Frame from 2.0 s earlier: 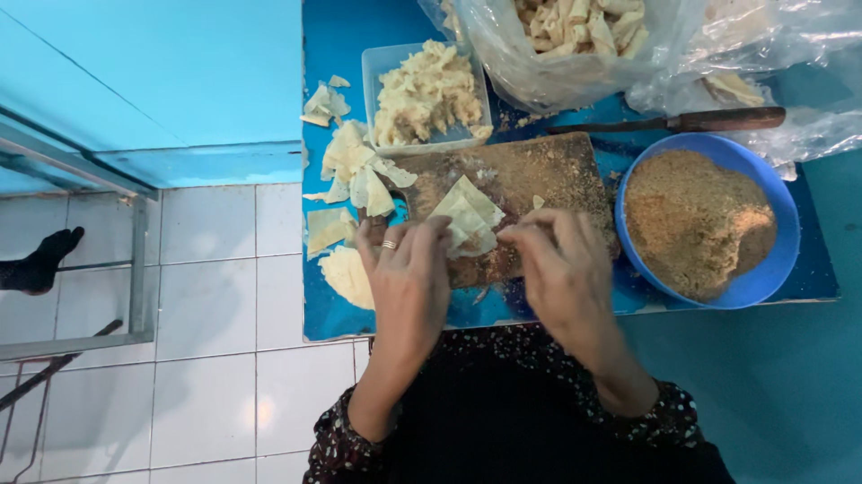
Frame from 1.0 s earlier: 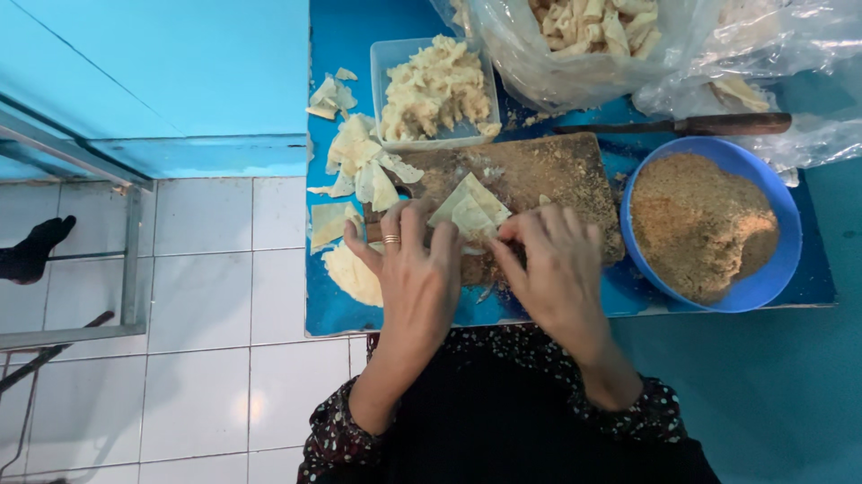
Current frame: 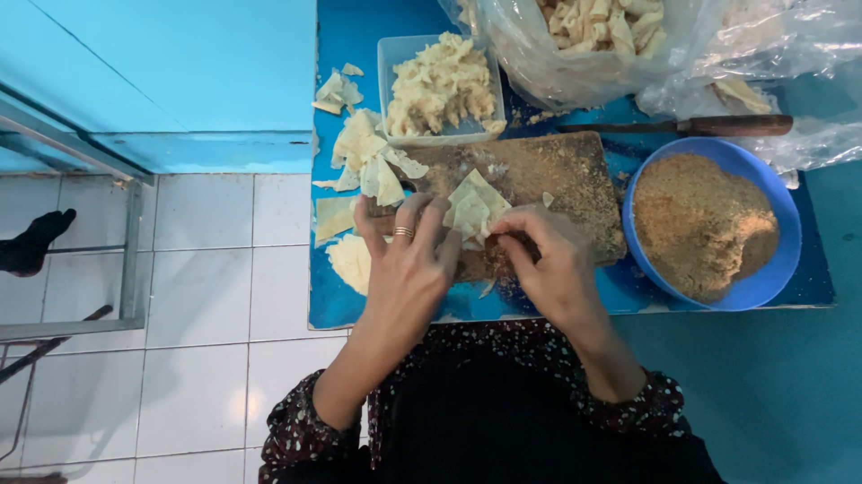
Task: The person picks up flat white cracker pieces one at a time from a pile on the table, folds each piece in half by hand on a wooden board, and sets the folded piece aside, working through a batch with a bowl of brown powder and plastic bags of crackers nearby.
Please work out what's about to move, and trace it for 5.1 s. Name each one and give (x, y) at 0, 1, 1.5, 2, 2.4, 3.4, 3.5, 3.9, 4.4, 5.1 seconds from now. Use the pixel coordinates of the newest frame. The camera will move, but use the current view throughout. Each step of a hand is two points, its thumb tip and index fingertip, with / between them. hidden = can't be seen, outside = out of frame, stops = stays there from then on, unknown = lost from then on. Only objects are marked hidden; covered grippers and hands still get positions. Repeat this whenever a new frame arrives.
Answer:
thin white wrapper sheet: (471, 219) (472, 211) (469, 214) (467, 215) (470, 212) (508, 213) (551, 194) hidden hidden hidden
thin white wrapper sheet: (474, 186) (474, 186) (474, 186) (474, 186) (474, 186) (474, 186) (478, 200) (498, 205) (482, 237) (472, 235)
left hand: (444, 253)/(446, 236) (457, 216)/(453, 215) (458, 213)/(454, 212) (451, 212)/(449, 202) (450, 209)/(448, 200) (454, 209)/(449, 183) (458, 204)/(451, 195) (496, 183)/(503, 174) (460, 247)/(461, 241) (449, 249)/(448, 240)
right hand: (500, 239)/(501, 225) (488, 224)/(486, 215) (484, 221)/(481, 203) (481, 229)/(479, 206) (484, 214)/(480, 190) (511, 205)/(516, 194) (567, 200)/(571, 190) (723, 107)/(725, 97) (650, 249)/(653, 236) (510, 250)/(496, 232)

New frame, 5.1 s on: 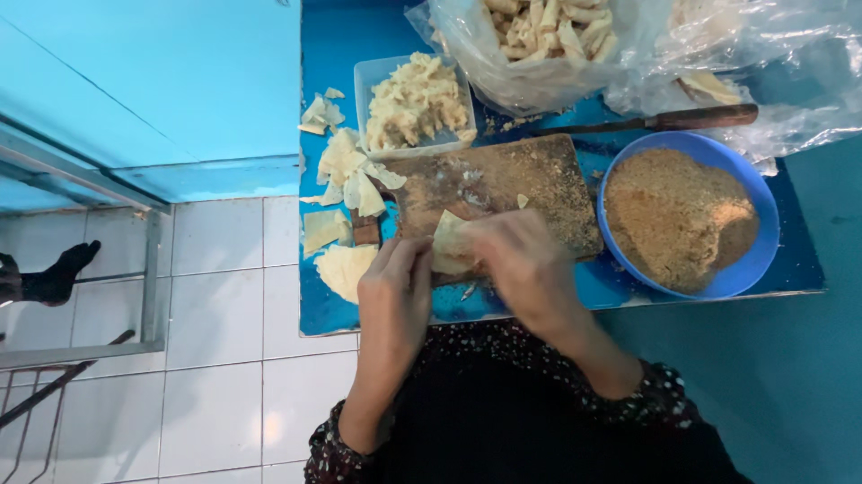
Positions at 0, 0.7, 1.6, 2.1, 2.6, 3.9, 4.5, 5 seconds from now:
thin white wrapper sheet: (451, 239) (449, 235) (452, 234) (450, 234) (450, 234) (442, 202) (446, 231) (454, 264)
left hand: (427, 253)/(426, 244) (446, 256)/(441, 248) (450, 271)/(451, 256) (448, 262)/(444, 255) (440, 262)/(440, 251) (385, 224)/(370, 185) (368, 271)/(352, 241) (448, 282)/(434, 253)
right hand: (484, 250)/(468, 233) (475, 252)/(470, 239) (481, 255)/(475, 241) (467, 260)/(474, 247) (469, 258)/(464, 243) (433, 180)/(460, 160) (456, 243)/(460, 226) (453, 270)/(448, 227)

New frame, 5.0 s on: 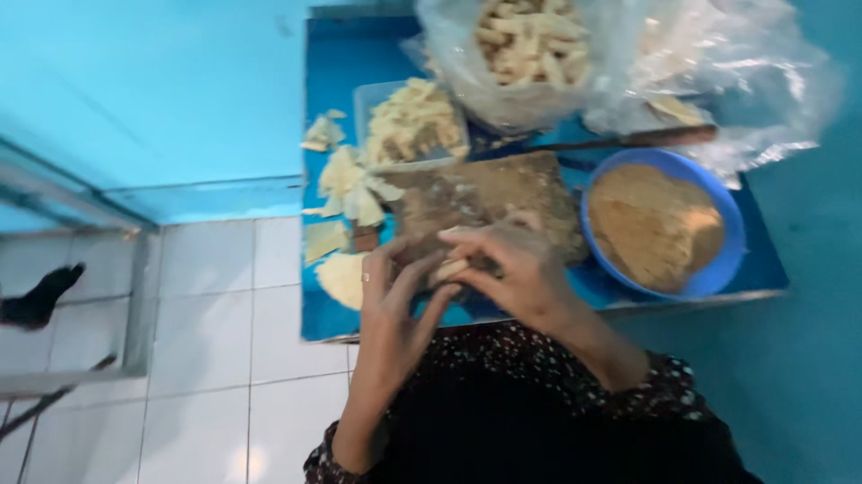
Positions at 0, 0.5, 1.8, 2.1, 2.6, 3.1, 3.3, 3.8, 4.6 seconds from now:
thin white wrapper sheet: (451, 269) (422, 282) (444, 245) (439, 245) (436, 223) (577, 60) (589, 27) stops
stack of pale wrapper sheets: (342, 278) (342, 278) (342, 278) (342, 278) (342, 278) (366, 277) (372, 278) (400, 267) (447, 247)
left hand: (446, 286)/(432, 258) (414, 297)/(405, 277) (430, 255)/(419, 246) (427, 253)/(417, 247) (407, 228)/(400, 209) (340, 277)/(321, 257) (346, 280)/(337, 273) (330, 289)/(300, 263) (441, 250)/(438, 229)
right hand: (450, 274)/(446, 232) (551, 228)/(545, 194) (467, 227)/(441, 226) (452, 242)/(433, 231) (439, 221)/(438, 209) (581, 81)/(562, 36) (467, 140)/(477, 117) (403, 264)/(401, 231) (466, 245)/(468, 201)

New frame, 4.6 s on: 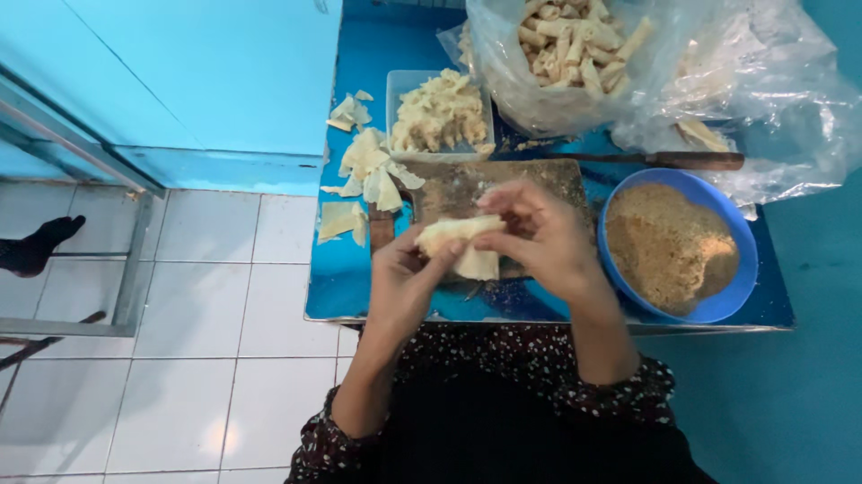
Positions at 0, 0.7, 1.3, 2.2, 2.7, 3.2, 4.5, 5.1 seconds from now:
stack of pale wrapper sheets: (461, 242) (450, 239) (384, 249) (436, 250) (444, 256) (369, 254) (459, 231) (469, 271)
torn white wrapper piece: hidden hidden hidden hidden (481, 247) (525, 210) hidden (457, 239)
left hand: (457, 244)/(455, 222) (460, 248)/(448, 221) (378, 250)/(369, 224) (454, 266)/(422, 227) (461, 276)/(437, 234) (365, 253)/(358, 227) (433, 293)/(412, 227) (441, 284)/(440, 263)
right hand: (481, 242)/(489, 197) (487, 247)/(482, 237) (482, 229)/(475, 216) (473, 254)/(468, 244) (480, 260)/(478, 238) (532, 219)/(533, 207) (470, 262)/(492, 208) (485, 282)/(505, 238)

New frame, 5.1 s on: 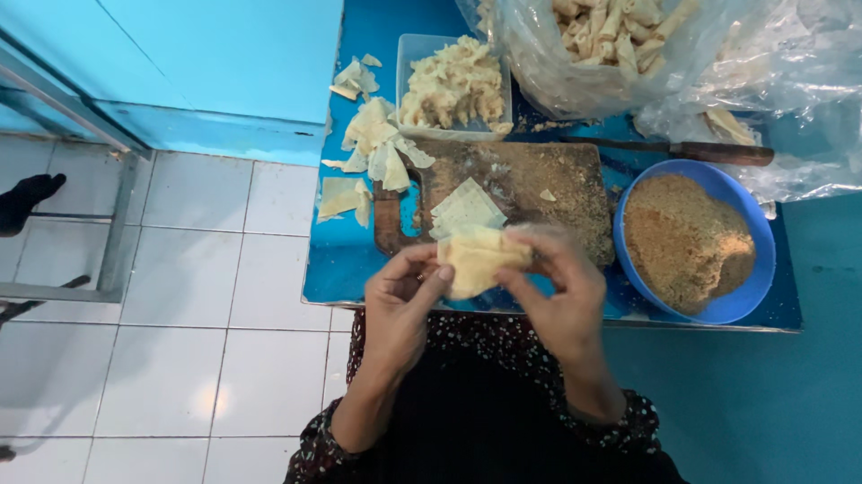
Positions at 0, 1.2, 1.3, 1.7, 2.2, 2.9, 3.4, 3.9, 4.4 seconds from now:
stack of pale wrapper sheets: (478, 259) (469, 262) (464, 262) (465, 263) (468, 267) (371, 247) stops
pale yellow wrapper sheet: hidden hidden hidden hidden (506, 251) (532, 245) (506, 259) (416, 265) (350, 263)
left hand: (447, 270)/(446, 248) (481, 287)/(466, 258) (471, 275)/(462, 255) (467, 273)/(461, 251) (469, 271)/(461, 244) (443, 270)/(423, 231) (472, 272)/(471, 243) (396, 260)/(393, 230) (332, 258)/(323, 237)
right hand: (495, 273)/(520, 227) (496, 290)/(500, 260) (484, 295)/(495, 257) (486, 297)/(499, 272) (530, 253)/(523, 244) (548, 257)/(558, 235) (536, 254)/(544, 232) (494, 234)/(487, 218) (481, 216)/(484, 198)

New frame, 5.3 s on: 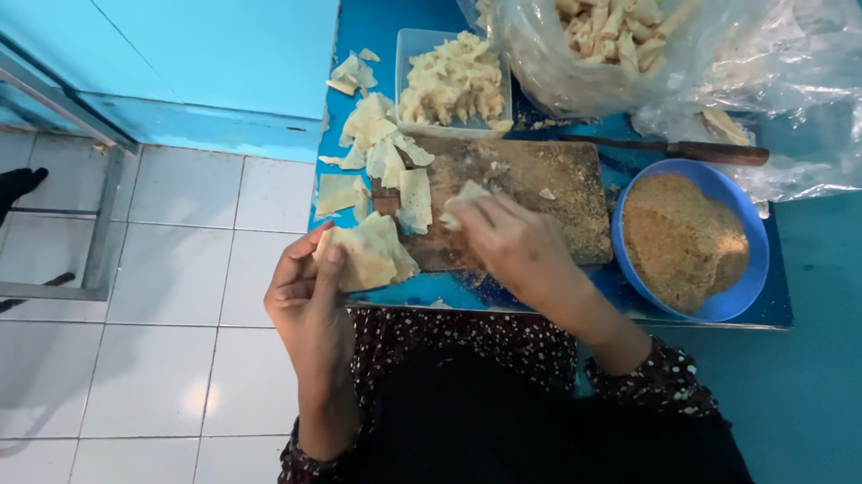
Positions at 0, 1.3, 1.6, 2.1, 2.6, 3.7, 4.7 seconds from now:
pale yellow wrapper sheet: (354, 258) (382, 258) (448, 249) (483, 241) (470, 233) (462, 231) (462, 231)
left hand: (336, 249)/(330, 226) (367, 253)/(360, 225) (431, 250)/(421, 218) (470, 234)/(474, 198) (449, 240)/(449, 221) (383, 247)/(392, 217) (424, 218)/(415, 203)
right hand: (462, 231)/(456, 208) (495, 219)/(491, 196) (469, 257)/(466, 202) (498, 241)/(501, 183) (467, 204)/(464, 154) (458, 187)/(454, 169) (444, 189)/(435, 182)

